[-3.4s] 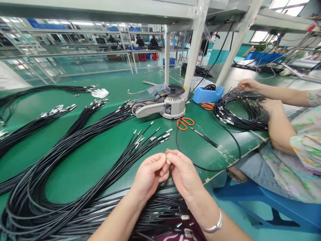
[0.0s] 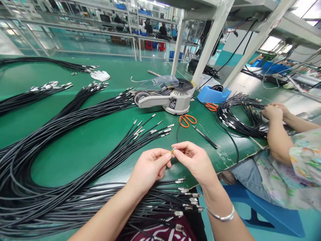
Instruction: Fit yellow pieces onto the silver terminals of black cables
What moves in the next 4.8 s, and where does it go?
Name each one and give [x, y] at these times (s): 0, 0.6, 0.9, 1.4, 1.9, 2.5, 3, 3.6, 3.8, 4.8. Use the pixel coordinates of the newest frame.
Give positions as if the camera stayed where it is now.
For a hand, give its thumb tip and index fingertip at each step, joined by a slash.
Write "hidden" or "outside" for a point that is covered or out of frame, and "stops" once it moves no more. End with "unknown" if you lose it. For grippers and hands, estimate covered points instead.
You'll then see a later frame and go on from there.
black cable with silver terminal: [172, 153] [175, 155] [173, 155] [172, 152] [174, 154] [179, 165] [182, 169] [182, 169] [182, 167] [178, 161]
small piece of yellow tape: [173, 152] [175, 156] [174, 155] [172, 153] [175, 153] [179, 165] [183, 168] [184, 170] [183, 167] [181, 161]
left hand: [174, 155]/[171, 165] [173, 159]/[174, 168] [174, 157]/[169, 168] [173, 155]/[171, 162] [175, 157]/[173, 165] [173, 167]/[177, 173] [173, 170]/[178, 175] [175, 170]/[179, 174] [175, 170]/[179, 173] [177, 164]/[180, 163]
right hand: [174, 152]/[172, 148] [179, 156]/[174, 156] [176, 157]/[173, 153] [174, 154]/[173, 155] [179, 153]/[176, 151] [184, 169]/[183, 171] [186, 168]/[186, 171] [189, 169]/[186, 175] [190, 171]/[188, 175] [184, 164]/[180, 162]

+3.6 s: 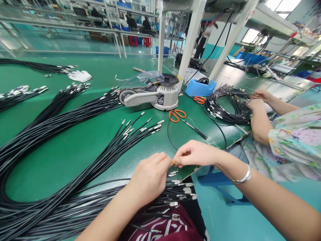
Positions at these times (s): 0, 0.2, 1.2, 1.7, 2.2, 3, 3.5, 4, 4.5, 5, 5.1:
black cable with silver terminal: [173, 163] [173, 161] [168, 156] [167, 154] [164, 149] [154, 146] [145, 153] [142, 146] [144, 146] stops
small piece of yellow tape: [175, 163] [174, 161] [171, 155] [169, 153] [165, 148] [155, 145] [145, 151] [142, 145] [144, 145] [147, 145] [146, 145]
left hand: [166, 165]/[171, 168] [166, 165]/[170, 168] [167, 159]/[170, 158] [164, 158]/[168, 158] [165, 152]/[165, 153] [153, 144]/[152, 141] [144, 142]/[151, 143] [142, 141]/[146, 143] [144, 142]/[148, 142] stops
right hand: [179, 162]/[177, 168] [181, 164]/[179, 168] [173, 158]/[170, 157] [174, 154]/[169, 154] [167, 145]/[167, 148] [159, 142]/[158, 140] [144, 152]/[142, 159] [142, 147]/[142, 152] [143, 146]/[145, 150] [147, 150]/[147, 151] [146, 149]/[146, 150]

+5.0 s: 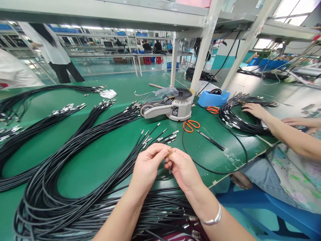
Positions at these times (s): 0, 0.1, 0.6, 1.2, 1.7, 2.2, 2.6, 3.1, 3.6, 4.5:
black cable with silver terminal: [168, 154] [167, 154] [167, 154] [167, 155] [171, 158] [172, 158] [171, 158] [175, 159] [179, 151] [181, 157]
small piece of yellow tape: [169, 153] [168, 153] [166, 154] [167, 154] [170, 153] [172, 153] [174, 154] [177, 155] [181, 151] [182, 158]
left hand: [168, 150]/[170, 152] [167, 150]/[170, 151] [167, 149]/[169, 150] [167, 148]/[168, 149] [171, 149]/[173, 150] [173, 151]/[175, 153] [174, 152]/[171, 154] [175, 151]/[177, 153] [180, 156]/[178, 156] [180, 158]/[181, 161]
right hand: [168, 157]/[168, 158] [168, 156]/[167, 157] [166, 158]/[166, 158] [168, 157]/[166, 153] [174, 155]/[172, 156] [176, 155]/[175, 159] [174, 159]/[175, 162] [177, 155]/[180, 158] [187, 152]/[185, 149] [185, 164]/[184, 166]

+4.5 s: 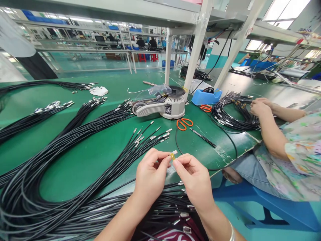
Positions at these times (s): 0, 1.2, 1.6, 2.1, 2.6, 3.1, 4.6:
black cable with silver terminal: [172, 156] [171, 152] [172, 153] [173, 153] [173, 155] [174, 168] [187, 159]
small piece of yellow tape: [173, 157] [171, 154] [172, 154] [172, 154] [173, 156] [175, 167] [188, 158]
left hand: [171, 157]/[173, 160] [169, 158]/[172, 157] [172, 156]/[171, 158] [173, 157]/[172, 160] [173, 157]/[173, 166] [176, 168]/[174, 181] [185, 162]/[187, 167]
right hand: [176, 162]/[175, 165] [175, 159]/[175, 163] [176, 158]/[174, 162] [177, 157]/[175, 161] [177, 157]/[175, 161] [176, 166]/[177, 165] [192, 159]/[192, 162]

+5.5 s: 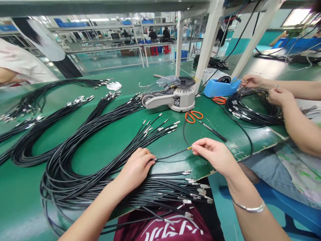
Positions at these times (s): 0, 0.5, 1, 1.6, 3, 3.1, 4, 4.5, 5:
black cable with silver terminal: [178, 153] [188, 149] [192, 149] [195, 151] [204, 203] [207, 201] hidden hidden hidden
black cable with silver terminal: hidden hidden hidden hidden hidden hidden [180, 126] [187, 129] [184, 133]
left hand: [155, 162]/[158, 161] [190, 152]/[190, 158] [195, 151]/[193, 158] [196, 153]/[195, 161] [172, 146]/[173, 148] [162, 137]/[162, 138] [168, 136]/[173, 129] [186, 136]/[187, 133] [183, 135]/[184, 140]
right hand: [193, 147]/[193, 148] [197, 144]/[196, 147] [198, 146]/[198, 150] [201, 152]/[199, 154] [212, 192]/[217, 203] [216, 188]/[219, 200] [185, 122]/[185, 124] [191, 125]/[191, 129] [195, 100]/[195, 105]

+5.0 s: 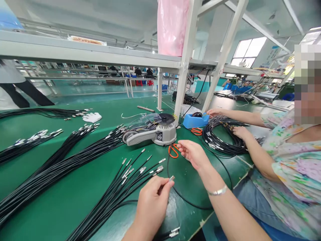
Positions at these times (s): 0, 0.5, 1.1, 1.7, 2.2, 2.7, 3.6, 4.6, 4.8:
black cable with silver terminal: [172, 179] [167, 175] [170, 175] [170, 175] [170, 174] [170, 173] [171, 173] [173, 196] [180, 189]
small piece of yellow tape: hidden [175, 119] [173, 182] [171, 181] [172, 180] [171, 178] [170, 177] [174, 196] [178, 192]
left hand: [170, 182]/[172, 187] [164, 181]/[169, 177] [165, 184]/[168, 185] [164, 185]/[172, 182] [165, 186]/[171, 179] [165, 183]/[170, 176] [170, 179]/[170, 185] [174, 197]/[169, 213] [180, 194]/[175, 206]
right hand: [179, 141]/[178, 144] [179, 112]/[178, 113] [176, 186]/[171, 180] [175, 185]/[169, 180] [175, 184]/[170, 180] [175, 184]/[170, 180] [174, 179]/[170, 180] [176, 192]/[173, 195] [182, 187]/[177, 185]

